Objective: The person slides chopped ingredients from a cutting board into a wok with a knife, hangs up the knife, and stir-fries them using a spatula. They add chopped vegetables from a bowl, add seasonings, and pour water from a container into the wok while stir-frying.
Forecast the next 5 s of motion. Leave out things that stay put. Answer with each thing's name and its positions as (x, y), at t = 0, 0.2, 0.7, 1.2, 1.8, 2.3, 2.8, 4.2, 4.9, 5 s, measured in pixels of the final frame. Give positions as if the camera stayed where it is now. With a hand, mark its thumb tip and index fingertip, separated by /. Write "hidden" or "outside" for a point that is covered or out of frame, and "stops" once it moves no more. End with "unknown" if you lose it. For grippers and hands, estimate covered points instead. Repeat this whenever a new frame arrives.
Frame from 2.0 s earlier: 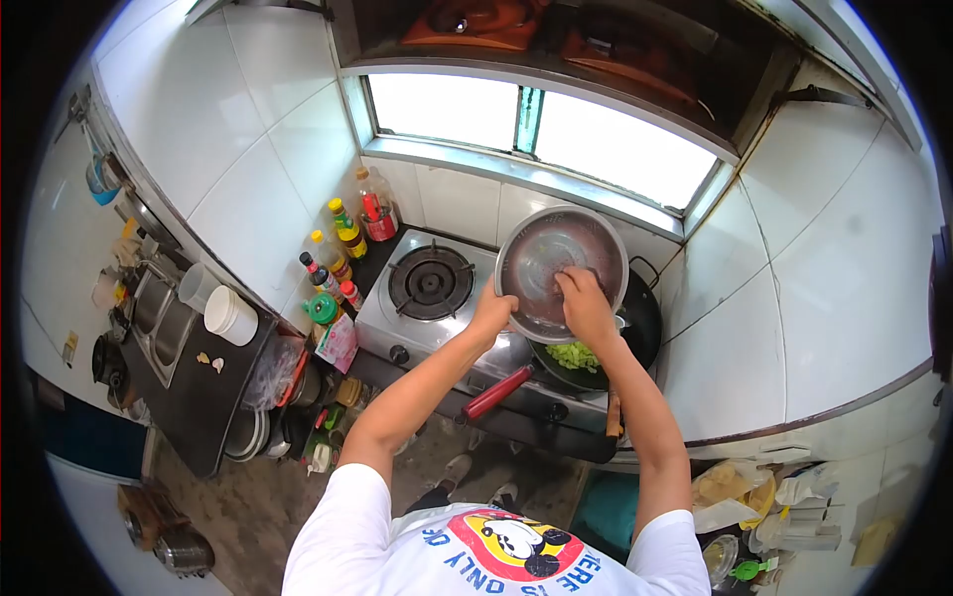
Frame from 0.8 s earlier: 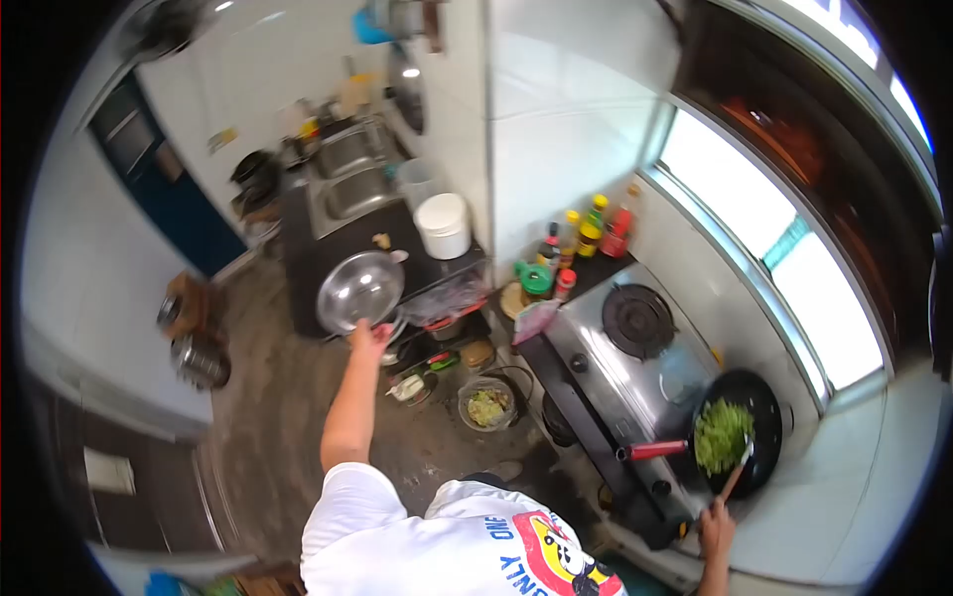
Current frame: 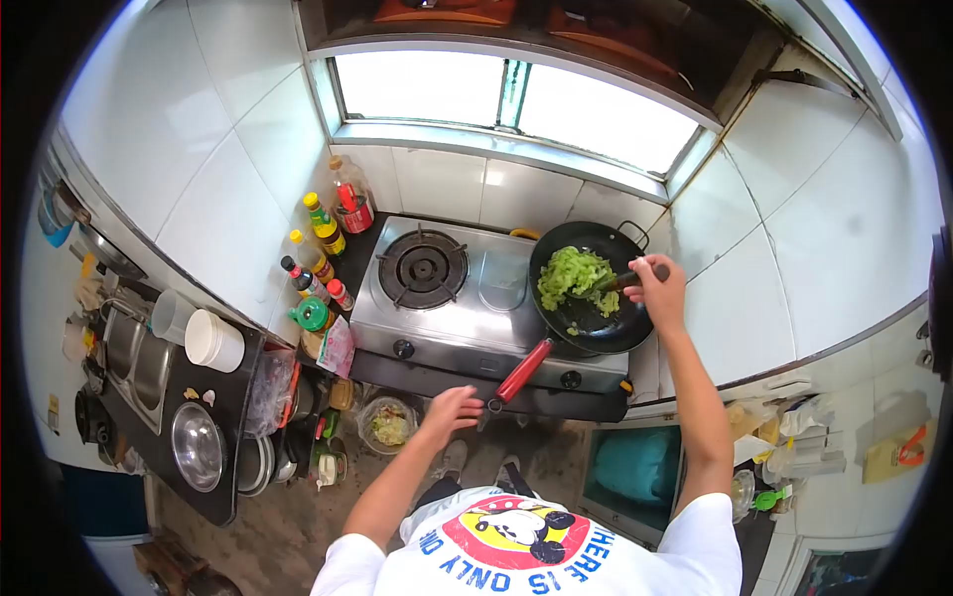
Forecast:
metal spatula with wooden handle: (624, 280) (623, 268) (670, 312) (614, 280) (635, 305) (634, 287) (636, 294) (651, 304) (655, 300) (667, 305)
left hand: (462, 389)/(469, 393) (524, 381)/(526, 385) (525, 383)/(520, 384) (521, 379)/(518, 382) (520, 378)/(517, 382) (520, 378)/(517, 381) (521, 382)/(518, 372) (519, 382)/(515, 372) (514, 388)/(512, 388) (514, 388)/(512, 388)
right hand: (642, 259)/(639, 267) (642, 258)/(636, 263) (692, 302)/(687, 307) (640, 291)/(636, 296) (664, 280)/(656, 292) (659, 282)/(654, 286) (651, 310)/(649, 311) (675, 299)/(669, 301) (669, 306)/(668, 308) (680, 296)/(677, 301)

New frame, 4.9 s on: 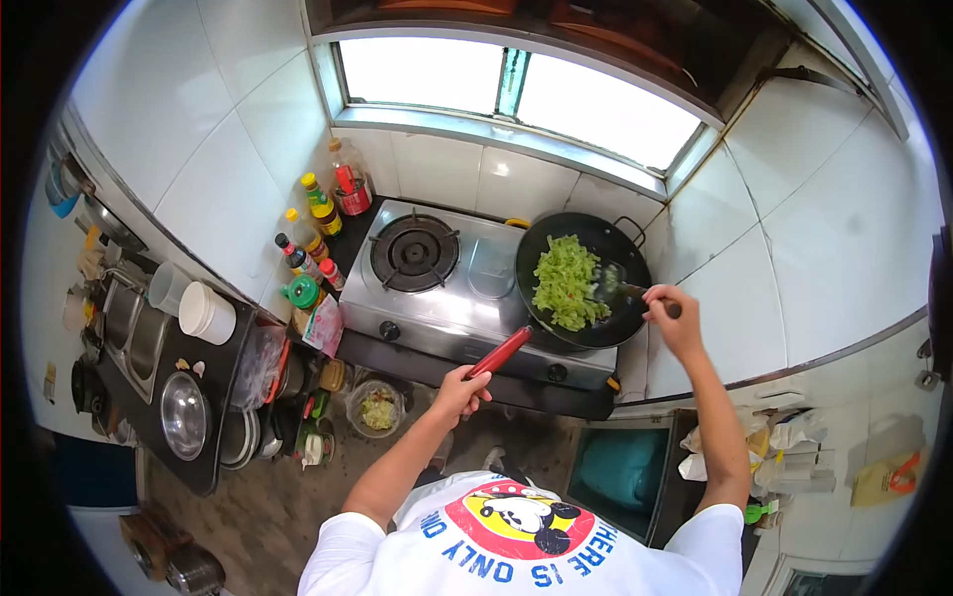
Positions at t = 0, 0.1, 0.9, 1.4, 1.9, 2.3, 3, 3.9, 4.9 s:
metal spatula with wooden handle: (637, 292) (650, 298) (622, 279) (582, 342) (603, 311) (570, 325) (561, 311) (544, 379) (544, 379)
large sauce bottle with red label and handle: (348, 179) (348, 179) (348, 179) (348, 179) (348, 179) (348, 179) (349, 168) (333, 240) (373, 308)
left hand: (489, 374)/(489, 375) (489, 374)/(489, 375) (488, 373)/(488, 375) (490, 375)/(483, 371) (489, 374)/(483, 374) (372, 266)/(369, 262) (357, 168)/(351, 167) (332, 208)/(330, 221) (388, 309)/(375, 306)
right hand: (654, 301)/(652, 303) (666, 291)/(663, 296) (640, 285)/(637, 287) (592, 407)/(591, 401) (601, 378)/(601, 372) (574, 398)/(570, 391) (563, 384)/(547, 360) (484, 275)/(480, 256) (408, 307)/(414, 292)

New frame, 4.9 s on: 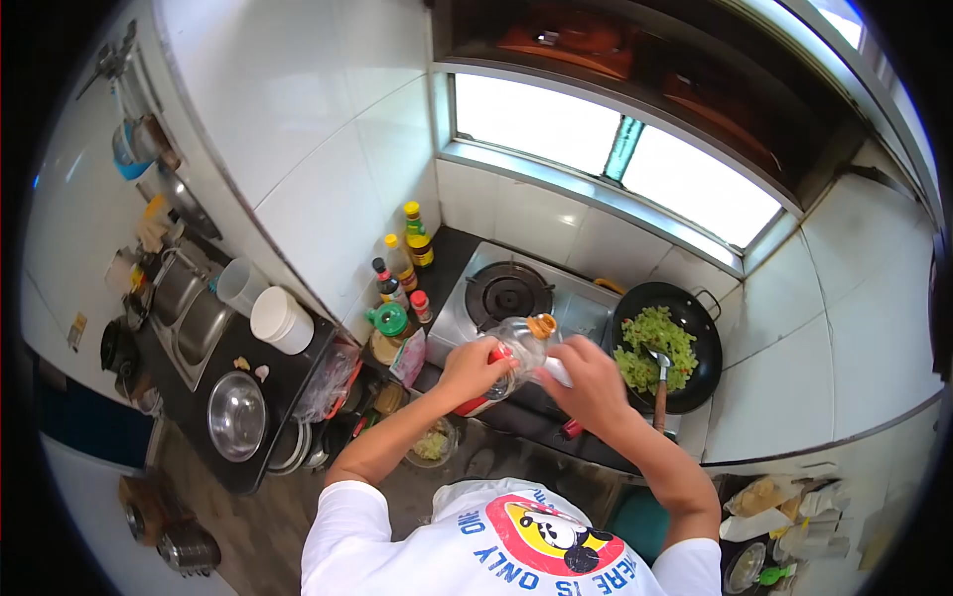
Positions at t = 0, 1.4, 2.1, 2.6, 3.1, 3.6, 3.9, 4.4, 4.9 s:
metal spatula with wooden handle: (661, 392) (721, 408) (719, 415) (715, 415) (710, 413) (705, 415) (720, 384) (697, 388) (693, 375)
large sauce bottle with red label and handle: (506, 362) (580, 343) (581, 342) (576, 341) (572, 338) (572, 344) (539, 301) (486, 204) (456, 218)
left hand: (514, 363)/(496, 357) (640, 355)/(623, 342) (648, 366)/(630, 351) (645, 368)/(628, 352) (641, 367)/(624, 351) (632, 349)/(618, 336) (586, 281)/(566, 281) (495, 182)/(494, 185) (461, 202)/(459, 200)
right hand: (553, 370)/(563, 357) (717, 462)/(714, 457) (713, 465)/(710, 458) (713, 465)/(710, 459) (712, 464)/(709, 458) (722, 463)/(717, 458) (730, 413)/(727, 410) (750, 364)/(733, 377) (738, 378)/(730, 380)

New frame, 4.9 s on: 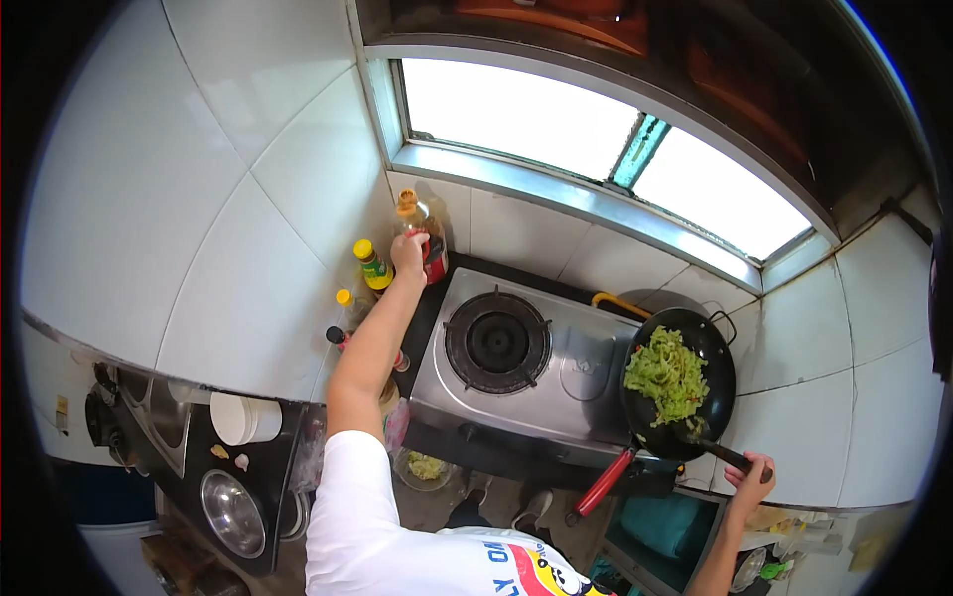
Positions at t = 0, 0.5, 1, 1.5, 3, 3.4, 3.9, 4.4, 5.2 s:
metal spatula with wooden handle: (715, 447) (700, 378) (715, 457) (716, 388) (671, 445) (686, 447) (678, 459) stops
left hand: (426, 234)/(422, 231) (410, 236)/(403, 238) (422, 220)/(400, 195) (464, 284)/(458, 258) (594, 509)/(591, 493) (590, 513)/(581, 492) (586, 514)/(582, 495) (734, 572)/(744, 563) (746, 547)/(747, 539)
right hand: (760, 454)/(752, 453) (734, 403)/(728, 401) (769, 443)/(756, 451) (749, 399)/(739, 398) (659, 519)/(665, 513) (667, 515)/(670, 512) (743, 559)/(745, 556) (783, 538)/(779, 544) (785, 535)/(783, 541)

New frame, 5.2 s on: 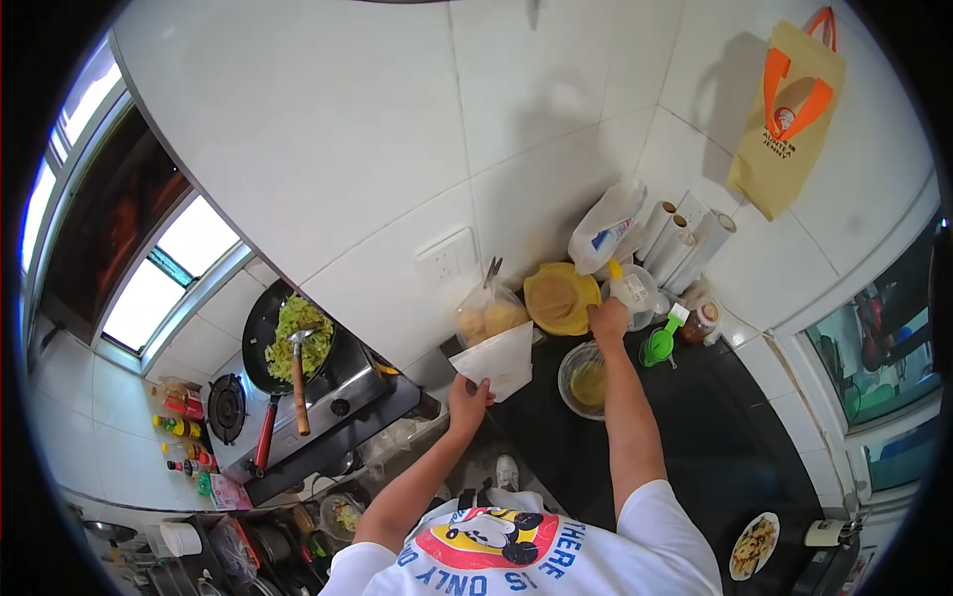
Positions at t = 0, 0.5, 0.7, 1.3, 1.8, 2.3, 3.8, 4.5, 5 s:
yellow plastic lid: (561, 298) (560, 299) (560, 297) (571, 307) (644, 392) (640, 490) (689, 493) (708, 493) (707, 494)
clear plastic tub of white powder: (563, 317) (560, 319) (560, 317) (566, 328) (636, 397) (634, 500) (649, 493) (652, 486) (642, 495)
left hand: (486, 380)/(481, 371) (487, 393)/(469, 378) (487, 401)/(471, 385) (484, 398)/(470, 382) (561, 421)/(562, 403) (609, 472)/(612, 463) (667, 493)/(669, 478) (628, 479)/(615, 473) (611, 502)/(599, 498)
right hand: (591, 305)/(603, 311) (591, 308)/(597, 317) (586, 309)/(586, 317) (599, 319)/(593, 325) (677, 414)/(673, 418) (669, 500)/(668, 503) (720, 497)/(717, 495) (727, 510)/(729, 511) (661, 504)/(662, 497)

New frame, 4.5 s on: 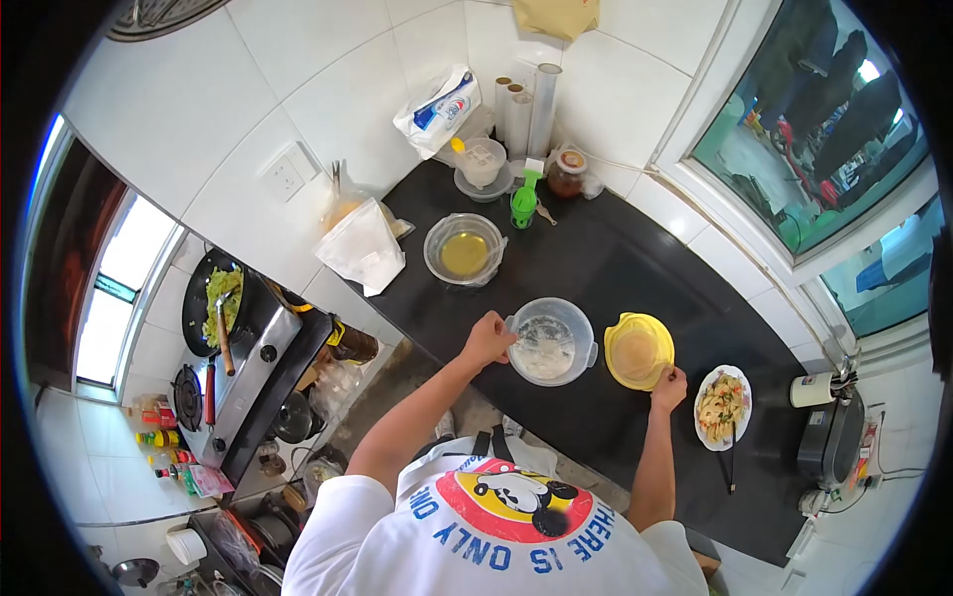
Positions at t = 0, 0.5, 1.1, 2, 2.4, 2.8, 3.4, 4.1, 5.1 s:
clear plastic tub of white powder: (549, 341) (523, 342) (479, 339) (407, 323) (403, 331) (376, 344) (261, 380) (251, 385) (257, 374)
clear plastic spoon: hidden hidden hidden (413, 331) (400, 339) (393, 346) (226, 350) (186, 306) (175, 296)
left hand: (517, 336)/(502, 333) (487, 354)/(474, 352) (450, 355)/(434, 353) (383, 353)/(372, 357) (380, 364)/(367, 367) (358, 378)/(347, 384) (256, 408)/(254, 417) (249, 411)/(247, 419) (251, 398)/(249, 406)
right hand: (669, 367)/(674, 369) (544, 347)/(542, 338) (501, 332)/(500, 328) (440, 327)/(436, 321) (419, 340)/(416, 337) (407, 334)/(409, 334) (233, 324)/(236, 327) (189, 285)/(193, 289) (179, 277)/(182, 281)

